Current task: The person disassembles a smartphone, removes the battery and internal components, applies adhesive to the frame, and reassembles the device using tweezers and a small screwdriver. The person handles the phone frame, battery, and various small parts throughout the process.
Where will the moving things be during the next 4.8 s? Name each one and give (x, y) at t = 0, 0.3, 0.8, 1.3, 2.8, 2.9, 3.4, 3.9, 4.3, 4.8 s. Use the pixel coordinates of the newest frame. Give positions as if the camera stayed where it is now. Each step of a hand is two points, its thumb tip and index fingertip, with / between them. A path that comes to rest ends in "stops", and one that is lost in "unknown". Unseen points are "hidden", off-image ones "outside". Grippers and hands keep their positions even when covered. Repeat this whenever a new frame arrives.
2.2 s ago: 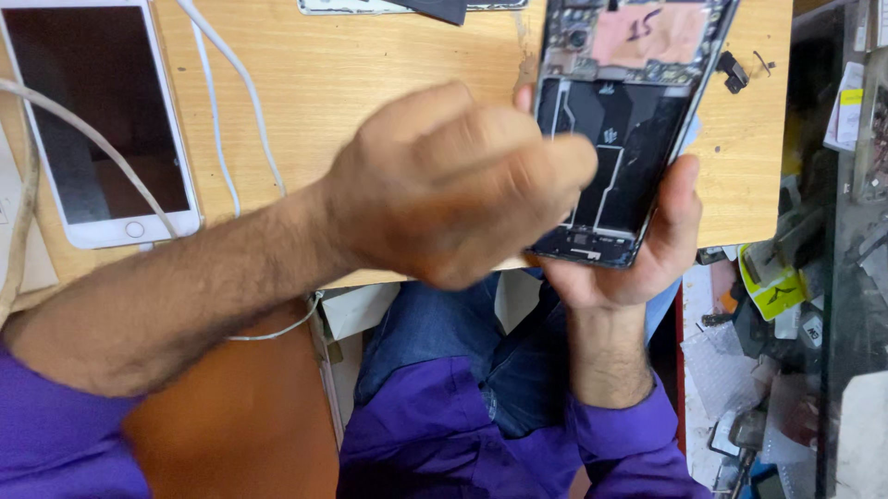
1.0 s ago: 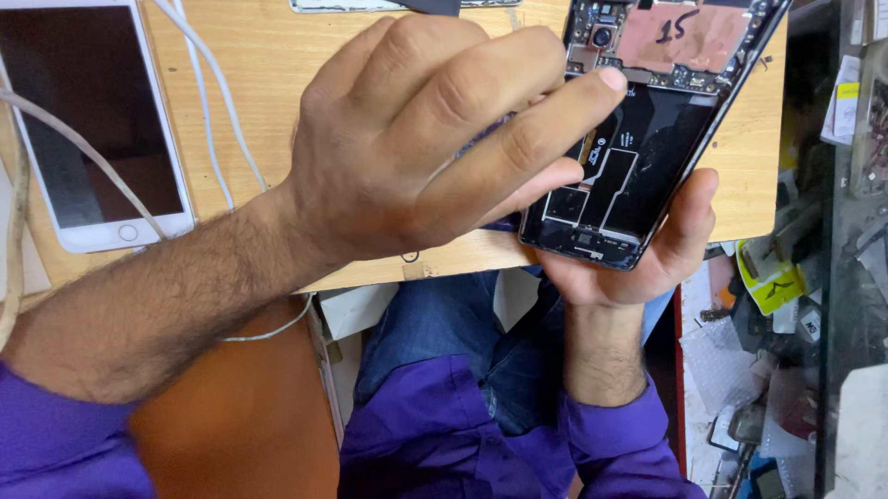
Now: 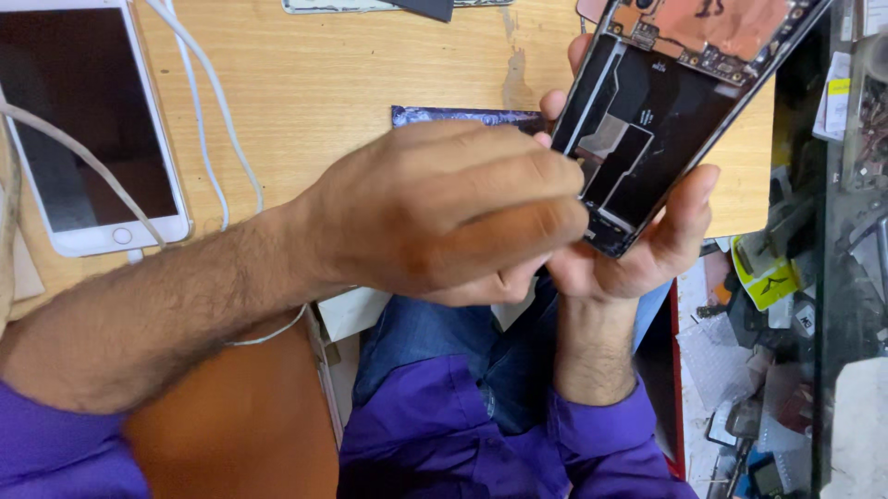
opened smartphone frame: (670, 97) (693, 98) (706, 103) (686, 107) (762, 50) (747, 70) (678, 79) (669, 85) (493, 194) (514, 204)
copper-backed display panel: hidden (738, 138) (712, 146) (705, 146) (735, 167) (752, 165) (746, 146) (823, 96) (534, 204) (508, 235)
left hand: (535, 254)/(551, 214) (560, 270)/(553, 52) (554, 259)/(575, 29) (535, 258)/(581, 34) (535, 197)/(551, 51) (535, 201)/(556, 55) (536, 237)/(570, 87) (472, 253)/(514, 43) (441, 237)/(482, 44) (428, 244)/(472, 87)
right hand: (716, 182)/(641, 81) (647, 234)/(621, 90) (653, 255)/(643, 81) (642, 244)/(627, 84) (734, 206)/(712, 140) (742, 208)/(697, 148) (754, 188)/(722, 159) (772, 165)/(787, 148) (617, 217)/(546, 174) (564, 270)/(511, 223)

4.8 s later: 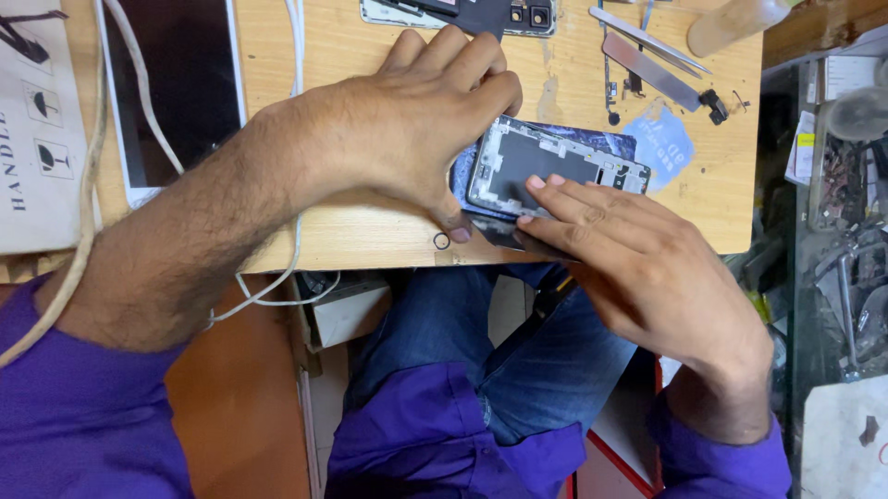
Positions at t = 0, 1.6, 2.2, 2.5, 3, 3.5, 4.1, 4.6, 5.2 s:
opened smartphone frame: (558, 173) (490, 173) (490, 173) (490, 173) (558, 156) (557, 155) (572, 140) (550, 143) (543, 147)
copper-backed display panel: (520, 236) hidden (312, 17) stops
squeeze bottle with green nozzle: (735, 21) (735, 21) (735, 21) (735, 21) (735, 21) (735, 21) (832, 15) (625, 127) (604, 124)

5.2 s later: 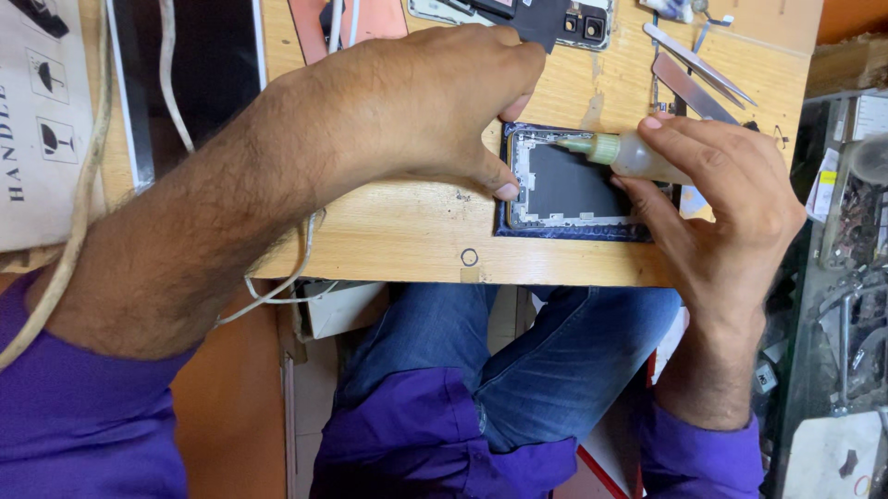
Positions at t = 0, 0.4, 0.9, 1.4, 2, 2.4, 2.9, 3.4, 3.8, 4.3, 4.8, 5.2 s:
opened smartphone frame: (590, 180) (589, 180) (588, 179) (588, 181) (586, 181) (587, 180) (588, 182) (589, 181) (596, 181) (599, 182) (613, 180) (617, 183)
squeeze bottle with green nozzle: (642, 155) (644, 155) (645, 153) (652, 155) (663, 159) (675, 158) (687, 164) (697, 164) (705, 167) (715, 172) (726, 176) (740, 181)
left hand: (504, 196)/(512, 101) (505, 198)/(511, 98) (501, 196)/(507, 101) (502, 197)/(508, 104) (503, 200)/(507, 105) (502, 198)/(504, 106) (502, 199)/(503, 110) (503, 198)/(501, 110) (504, 197)/(503, 103) (501, 196)/(494, 105) (506, 202)/(499, 111) (509, 205)/(496, 115)
right hand: (626, 180)/(653, 133) (630, 179)/(655, 132) (631, 179)/(658, 134) (636, 178)/(663, 136) (647, 181)/(676, 140) (659, 185)/(687, 144) (673, 194)/(706, 151) (683, 191)/(712, 151) (691, 192)/(725, 152) (698, 194)/(734, 154) (715, 198)/(755, 160) (723, 199)/(770, 163)

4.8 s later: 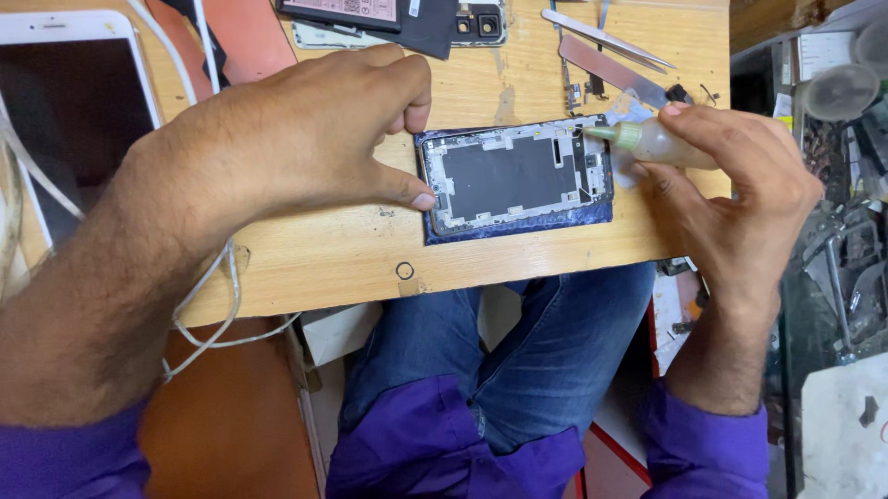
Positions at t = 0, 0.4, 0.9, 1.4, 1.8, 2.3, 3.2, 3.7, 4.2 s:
squeeze bottle with green nozzle: (662, 143) (680, 145) (712, 149) (719, 160) (719, 170) (716, 185) (714, 207) (716, 225) (713, 238)
right hand: (651, 168)/(675, 125) (661, 167)/(693, 125) (687, 174)/(725, 131) (691, 181)/(731, 143) (693, 192)/(733, 155) (689, 205)/(731, 168) (690, 225)/(728, 191) (688, 239)/(730, 201) (685, 254)/(728, 213)

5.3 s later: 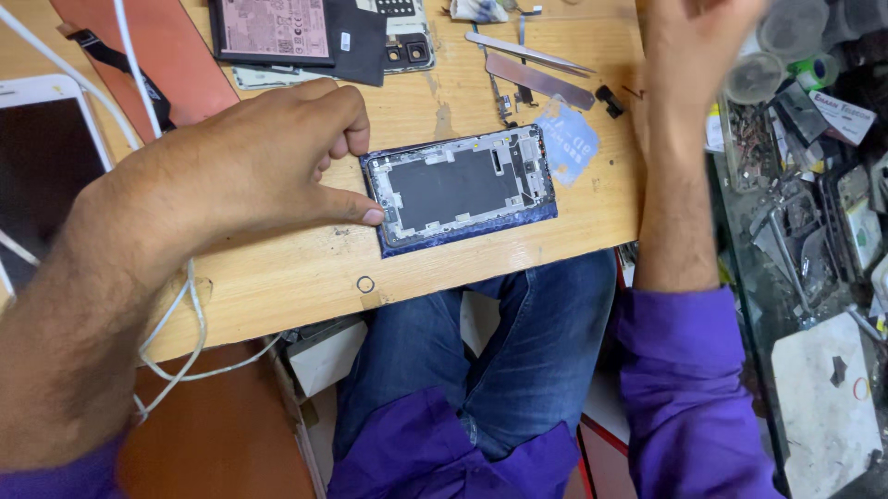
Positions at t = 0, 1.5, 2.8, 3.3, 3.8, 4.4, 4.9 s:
opened smartphone frame: (459, 186) (332, 136) (414, 167) (461, 178) stops
small razor blade piece: (838, 370) (846, 345) (829, 329) (840, 357) (595, 169) (471, 79) (471, 78)
left hand: (383, 226)/(344, 154) (250, 200)/(249, 201) (322, 211)/(297, 139) (386, 225)/(362, 144) (404, 250)/(380, 189) (408, 271)/(413, 150) (410, 272)/(418, 160)
right hand: outside (840, 348)/(851, 341) (827, 334)/(839, 335) (857, 345)/(860, 343) (602, 180)/(629, 168) (496, 95)/(503, 73) (492, 90)/(500, 69)

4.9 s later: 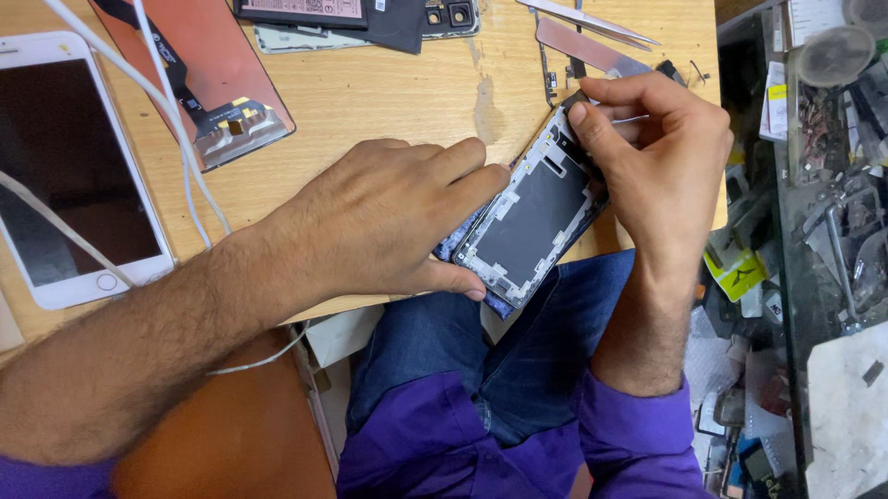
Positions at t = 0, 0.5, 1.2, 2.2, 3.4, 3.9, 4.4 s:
opened smartphone frame: (536, 202) (535, 202) (533, 210) (533, 206) (541, 202) (543, 192) (546, 183)
dark blue rectangular pad: (526, 212) (526, 211) (524, 216) (525, 214) (537, 207) (539, 199) (542, 190)
small razor blade piece: (574, 101) (567, 102) (548, 126) (523, 164) (485, 220) (468, 234) (461, 243)
left hand: (472, 304)/(493, 183) (466, 298)/(499, 180) (466, 298)/(491, 188) (471, 297)/(496, 184) (463, 294)/(464, 192) (468, 287)/(471, 188) (471, 282)/(473, 195)
right hand: (578, 103)/(590, 80) (573, 103)/(582, 85) (561, 126)/(568, 104) (534, 159)/(542, 144) (493, 216)/(500, 202) (479, 240)/(485, 225) (474, 247)/(473, 228)

